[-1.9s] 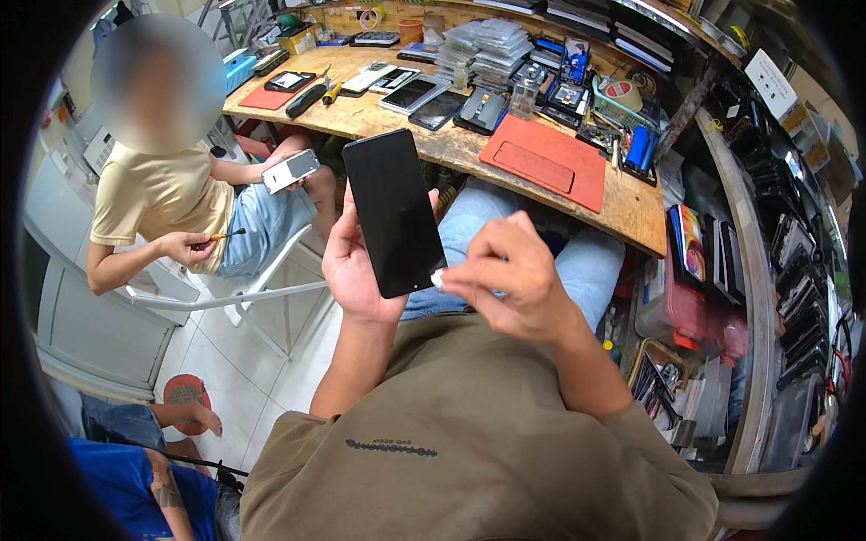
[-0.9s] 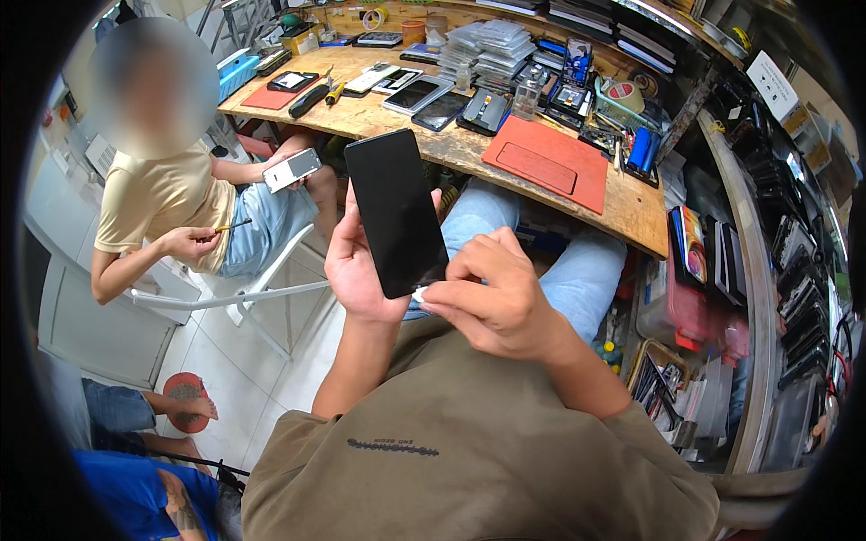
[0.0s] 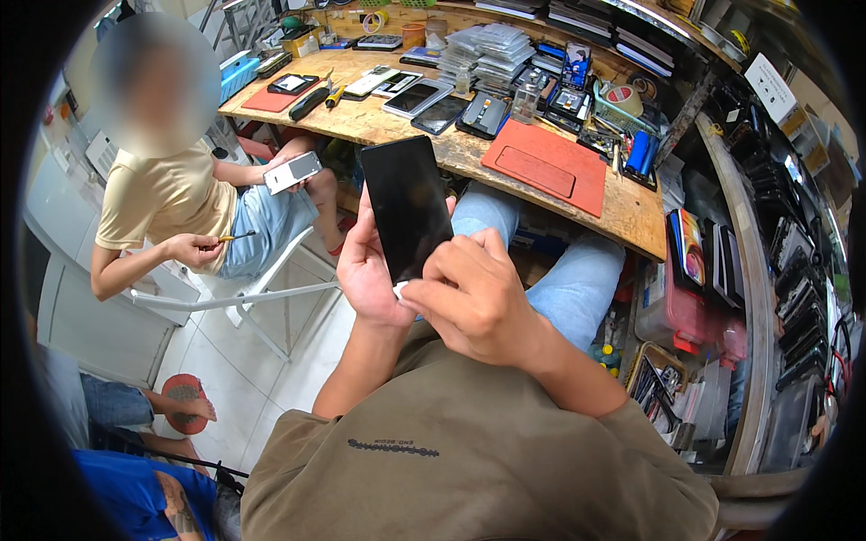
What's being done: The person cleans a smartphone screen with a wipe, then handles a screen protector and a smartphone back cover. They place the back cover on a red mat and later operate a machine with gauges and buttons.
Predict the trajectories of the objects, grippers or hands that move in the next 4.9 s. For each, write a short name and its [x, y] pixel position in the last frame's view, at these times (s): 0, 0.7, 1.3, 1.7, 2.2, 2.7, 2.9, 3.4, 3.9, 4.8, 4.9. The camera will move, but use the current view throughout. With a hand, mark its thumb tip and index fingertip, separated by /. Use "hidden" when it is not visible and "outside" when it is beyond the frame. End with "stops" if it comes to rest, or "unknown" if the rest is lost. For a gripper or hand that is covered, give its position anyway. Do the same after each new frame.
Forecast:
black smartphone display panel: [407, 212] [409, 218] [423, 224] [420, 223] [421, 222] [414, 219] [412, 219] [414, 221] [431, 227] [445, 236] [452, 241]
small white wipe: [402, 291] [489, 282] [460, 260] [439, 307] [419, 265] [468, 316] [485, 299] [502, 282] [502, 279] [495, 227] [473, 197]
left hand: [363, 211]/[384, 163] [357, 211]/[377, 162] [372, 217]/[396, 169] [373, 214]/[394, 165] [374, 217]/[397, 167] [365, 210]/[384, 162] [362, 210]/[381, 163] [364, 211]/[383, 164] [378, 217]/[400, 165] [392, 228]/[420, 168] [402, 235]/[429, 174]
right hand: [418, 305]/[418, 297] [499, 296]/[506, 285] [472, 274]/[478, 264] [451, 318]/[454, 309] [436, 279]/[438, 271] [483, 326]/[484, 319] [496, 310]/[501, 302] [512, 291]/[517, 285] [511, 288]/[514, 280] [506, 242]/[518, 234] [488, 214]/[499, 204]

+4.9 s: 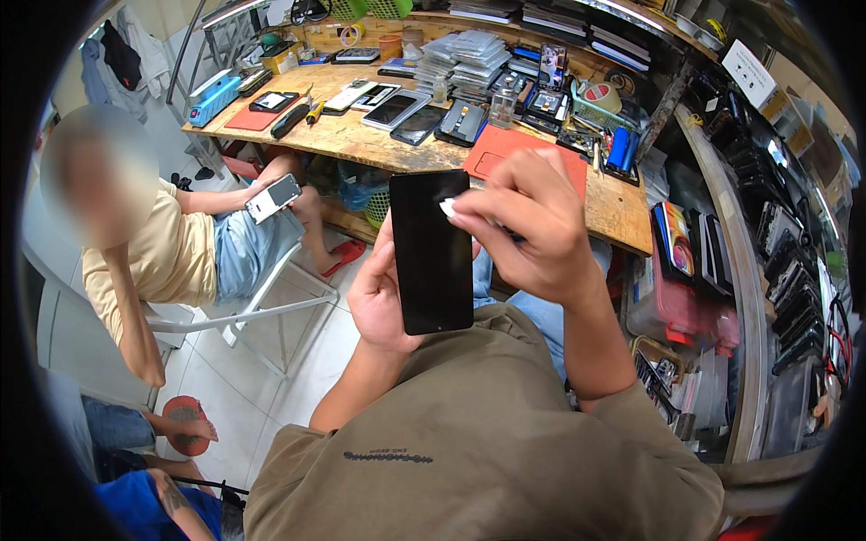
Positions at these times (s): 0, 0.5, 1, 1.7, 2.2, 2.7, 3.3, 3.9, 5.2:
black smartphone display panel: [432, 252] [424, 246] [421, 246] [389, 230] [396, 232] [395, 231] [388, 230] [408, 220] [486, 116]
small white wipe: [448, 207] [425, 296] [422, 212] [451, 305] [413, 317] [423, 319] [435, 320] [520, 245] hidden
left hand: [383, 248]/[406, 187] [373, 238]/[400, 184] [370, 237]/[394, 185] [340, 224]/[356, 176] [351, 225]/[368, 174] [346, 222]/[362, 173] [339, 224]/[354, 174] [353, 217]/[373, 160] [455, 108]/[471, 90]
right hand: [463, 223]/[473, 212] [441, 305]/[446, 301] [435, 225]/[447, 222] [464, 314]/[467, 304] [426, 325]/[425, 316] [437, 325]/[438, 318] [447, 334]/[450, 327] [525, 255]/[531, 246] [564, 224]/[566, 217]

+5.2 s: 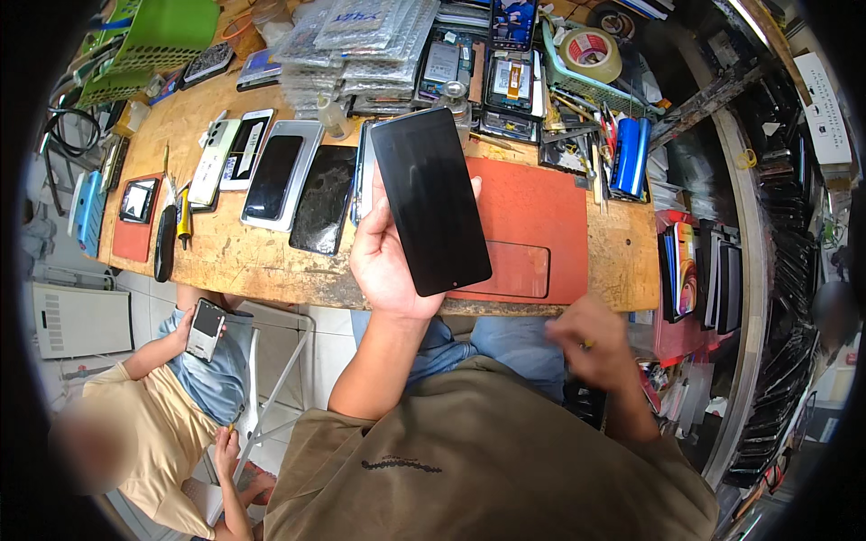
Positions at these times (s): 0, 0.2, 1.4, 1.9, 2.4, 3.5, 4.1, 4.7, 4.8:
black smartphone display panel: [432, 202] [443, 202] [443, 216] [396, 212] [361, 242] [488, 382] stops
black-rimmed glass screen protector: [498, 268] [498, 268] [498, 268] [498, 268] [498, 268] [498, 268] [498, 268] [469, 283] [441, 284]
left hand: [372, 199]/[389, 146] [390, 205]/[396, 135] [399, 217]/[402, 162] [350, 215]/[352, 168] [308, 252]/[343, 191] [480, 392]/[506, 347] [277, 293]/[274, 276] [377, 324]/[374, 298] [427, 333]/[379, 257]
right hand: [564, 320]/[567, 315] [522, 354]/[537, 319] [519, 331]/[528, 297] [520, 328]/[525, 304] [520, 332]/[529, 293] [525, 353]/[542, 302] [529, 306]/[532, 225] [509, 328]/[525, 246] [486, 342]/[501, 261]

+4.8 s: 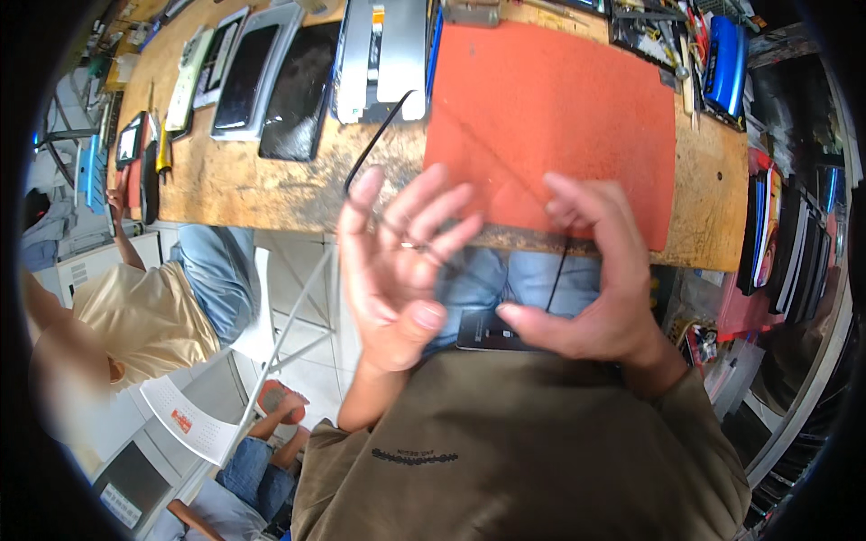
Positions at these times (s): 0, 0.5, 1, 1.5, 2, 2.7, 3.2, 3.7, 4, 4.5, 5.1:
black-rimmed glass screen protector: [460, 210] [437, 244] [473, 260] [478, 263] [480, 259] [475, 262] [482, 263] [466, 240] [454, 227] [435, 220] [443, 190]
left hand: [423, 297]/[366, 169] [348, 241]/[448, 177] [393, 290]/[485, 208] [408, 302]/[492, 211] [412, 300]/[494, 208] [420, 315]/[489, 209] [435, 313]/[488, 208] [424, 273]/[463, 189] [401, 246]/[459, 173] [357, 219]/[442, 156] [355, 203]/[452, 120]
right hand: [522, 301]/[556, 180] [547, 193]/[557, 191] [548, 187]/[563, 184] [558, 193]/[566, 188] [554, 188]/[564, 182] [541, 193]/[559, 180] [530, 195]/[551, 179] [497, 242]/[521, 231] [496, 265]/[517, 259] [484, 305]/[499, 301] [480, 337]/[489, 334]

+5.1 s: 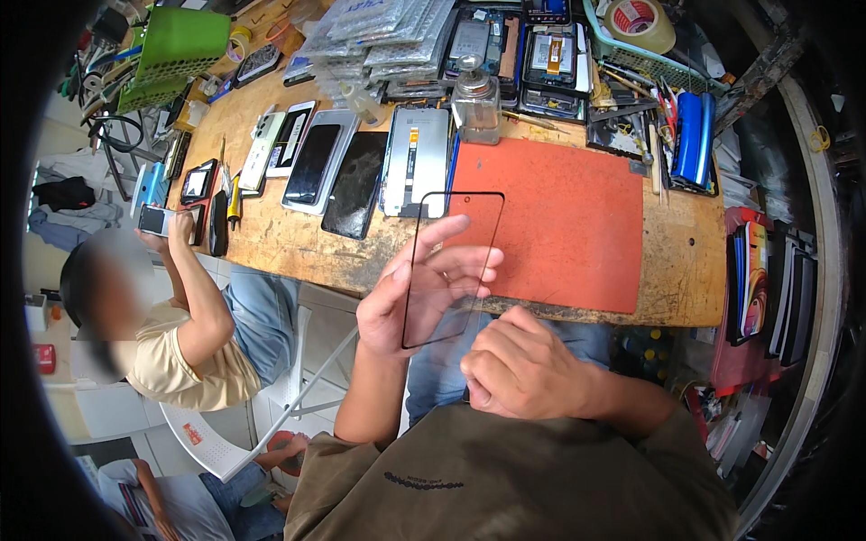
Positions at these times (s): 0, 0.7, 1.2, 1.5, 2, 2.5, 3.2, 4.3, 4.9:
black-rimmed glass screen protector: [452, 266] [402, 216] [445, 248] [392, 214] [339, 168] [142, 185] [179, 180] [191, 179] [317, 157]
clear backing film: hidden hidden [483, 239] [464, 253] [442, 353] hidden hidden hidden hidden
left hand: [392, 266]/[459, 218] [344, 251]/[360, 149] [406, 285]/[401, 169] [341, 230]/[364, 155] [284, 189]/[288, 109] [156, 190]/[73, 202] [175, 201]/[96, 182] [235, 155]/[127, 156] [291, 192]/[258, 93]
right hand: [475, 377]/[480, 372] [514, 263]/[519, 244] [517, 211]/[525, 180] [515, 267]/[526, 262] [474, 346]/[475, 342] [528, 344]/[533, 339] [695, 57]/[693, 55] [595, 312]/[599, 295] [570, 364]/[575, 276]

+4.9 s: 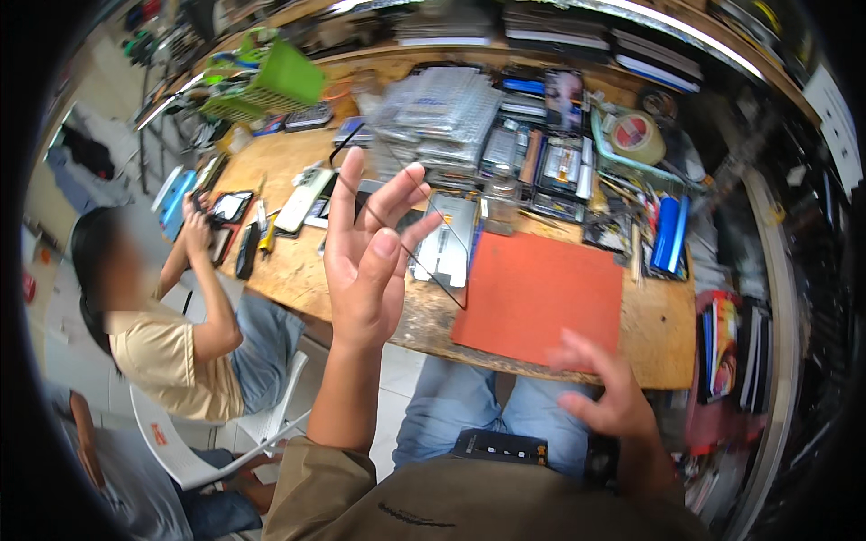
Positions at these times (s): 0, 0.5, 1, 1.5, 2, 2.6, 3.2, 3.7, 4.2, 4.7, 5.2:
black-rimmed glass screen protector: [402, 216] [488, 243] [532, 264] [529, 278] [521, 286] [526, 289] [532, 287] [607, 244] [610, 248] [608, 249] [565, 277]
left hand: [394, 234]/[355, 154] [486, 256]/[451, 182] [343, 240]/[358, 187] [399, 252]/[397, 215] [417, 276]/[408, 227] [386, 279]/[384, 236] [371, 279]/[364, 246] [347, 279]/[367, 266] [344, 281]/[360, 279] [408, 309]/[416, 302] [308, 337]/[315, 333]
right hand: [556, 411]/[564, 340] [523, 331]/[548, 228] [570, 321]/[586, 247] [563, 336]/[582, 259] [560, 339]/[579, 263] [565, 343]/[584, 266] [571, 345]/[590, 265] [668, 302]/[591, 256] [676, 302]/[591, 259] [671, 306]/[588, 258] [596, 332]/[599, 264]

